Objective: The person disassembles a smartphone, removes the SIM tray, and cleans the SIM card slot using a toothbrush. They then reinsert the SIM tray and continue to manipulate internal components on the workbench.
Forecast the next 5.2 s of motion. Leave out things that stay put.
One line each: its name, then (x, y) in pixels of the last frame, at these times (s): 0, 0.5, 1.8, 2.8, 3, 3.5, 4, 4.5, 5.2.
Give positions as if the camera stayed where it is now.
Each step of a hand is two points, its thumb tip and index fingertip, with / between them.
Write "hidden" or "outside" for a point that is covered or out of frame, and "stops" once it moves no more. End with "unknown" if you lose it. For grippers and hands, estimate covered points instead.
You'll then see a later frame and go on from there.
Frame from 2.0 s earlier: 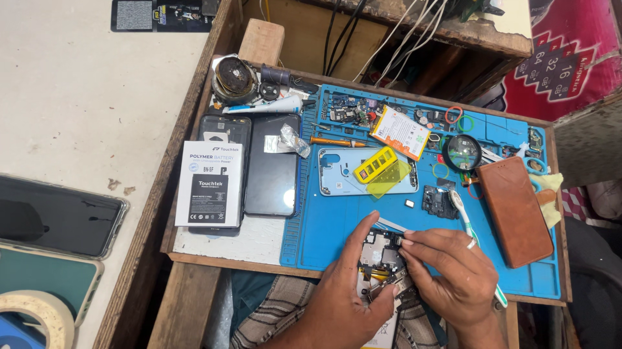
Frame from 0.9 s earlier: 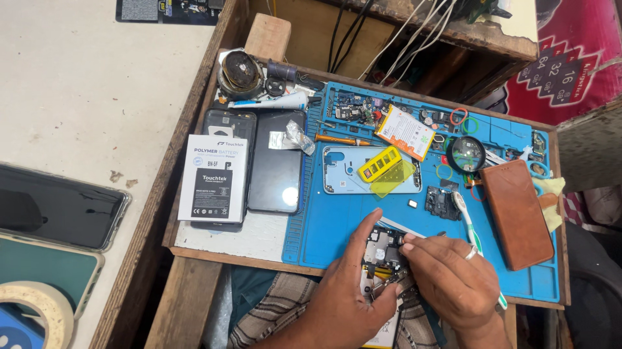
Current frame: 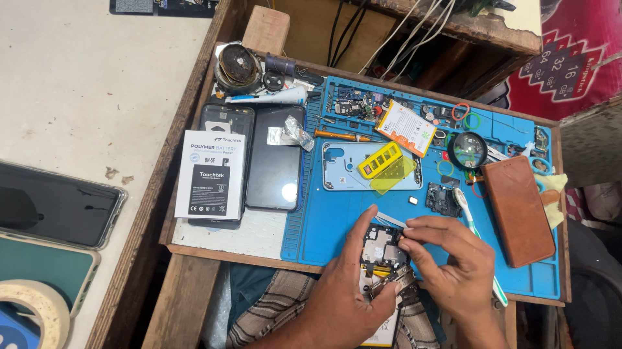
phone circuit board with metal shields: (392, 282) (393, 284) (391, 292) (393, 298) (395, 300) (393, 298) (391, 296) (392, 298) (395, 300)
left hand: (391, 289)/(369, 209) (390, 289)/(369, 208) (402, 285)/(397, 259) (399, 280)/(395, 275) (402, 282)/(397, 279) (399, 279)/(394, 276) (395, 277)/(392, 271) (397, 280)/(393, 276) (403, 285)/(398, 279)
right hand: (404, 242)/(411, 231) (404, 249)/(409, 233) (410, 270)/(423, 274) (427, 247)/(427, 230) (432, 240)/(435, 228) (435, 241)/(430, 226) (435, 241)/(434, 227) (414, 248)/(415, 237) (401, 245)/(405, 234)

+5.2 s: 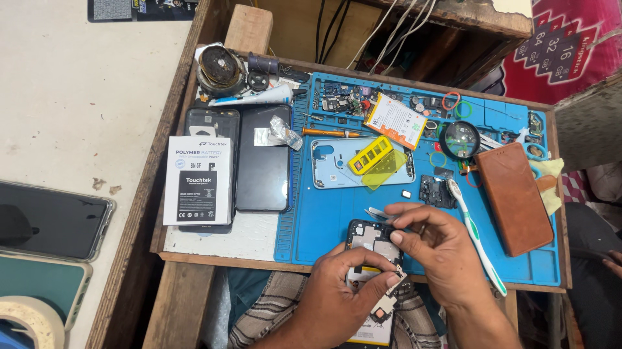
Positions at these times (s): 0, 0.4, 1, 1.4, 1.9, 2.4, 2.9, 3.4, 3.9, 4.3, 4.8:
left hand: (396, 280)/(391, 274) (397, 280)/(392, 275) (398, 281)/(393, 275) (399, 284)/(394, 278) (397, 280)/(393, 275) (396, 282)/(393, 276) (395, 279)/(391, 274) (392, 275)/(388, 270) (391, 274)/(390, 271) (389, 274)/(391, 272) (386, 270)/(387, 268)
right hand: (394, 238)/(398, 227) (400, 234)/(397, 225) (398, 232)/(400, 223) (394, 235)/(401, 227) (401, 231)/(399, 224) (395, 237)/(403, 229) (403, 231)/(400, 226) (410, 280)/(411, 257) (399, 278)/(401, 264) (394, 288)/(401, 270) (397, 275)/(399, 255)

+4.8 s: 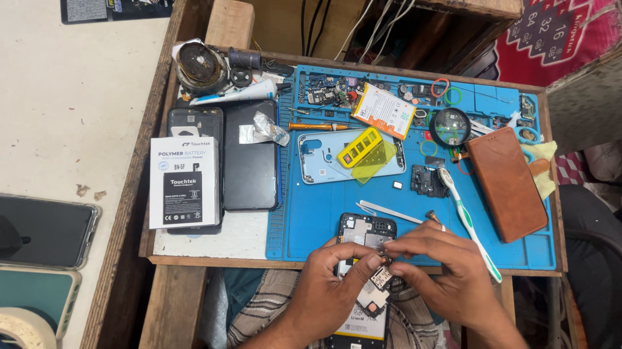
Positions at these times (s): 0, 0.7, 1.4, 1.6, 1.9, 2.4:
phone circuit board with metal shields: (376, 290) (383, 291) (385, 292) (386, 293) (386, 294) (392, 297)
left hand: (378, 262)/(379, 261) (381, 271)/(377, 226) (381, 274)/(340, 199) (382, 275)/(339, 202) (382, 275)/(343, 202) (387, 283)/(352, 206)
right hand: (390, 267)/(391, 246) (403, 233)/(406, 217) (395, 241)/(398, 222) (394, 239)/(397, 222) (394, 240)/(397, 224) (402, 239)/(407, 221)

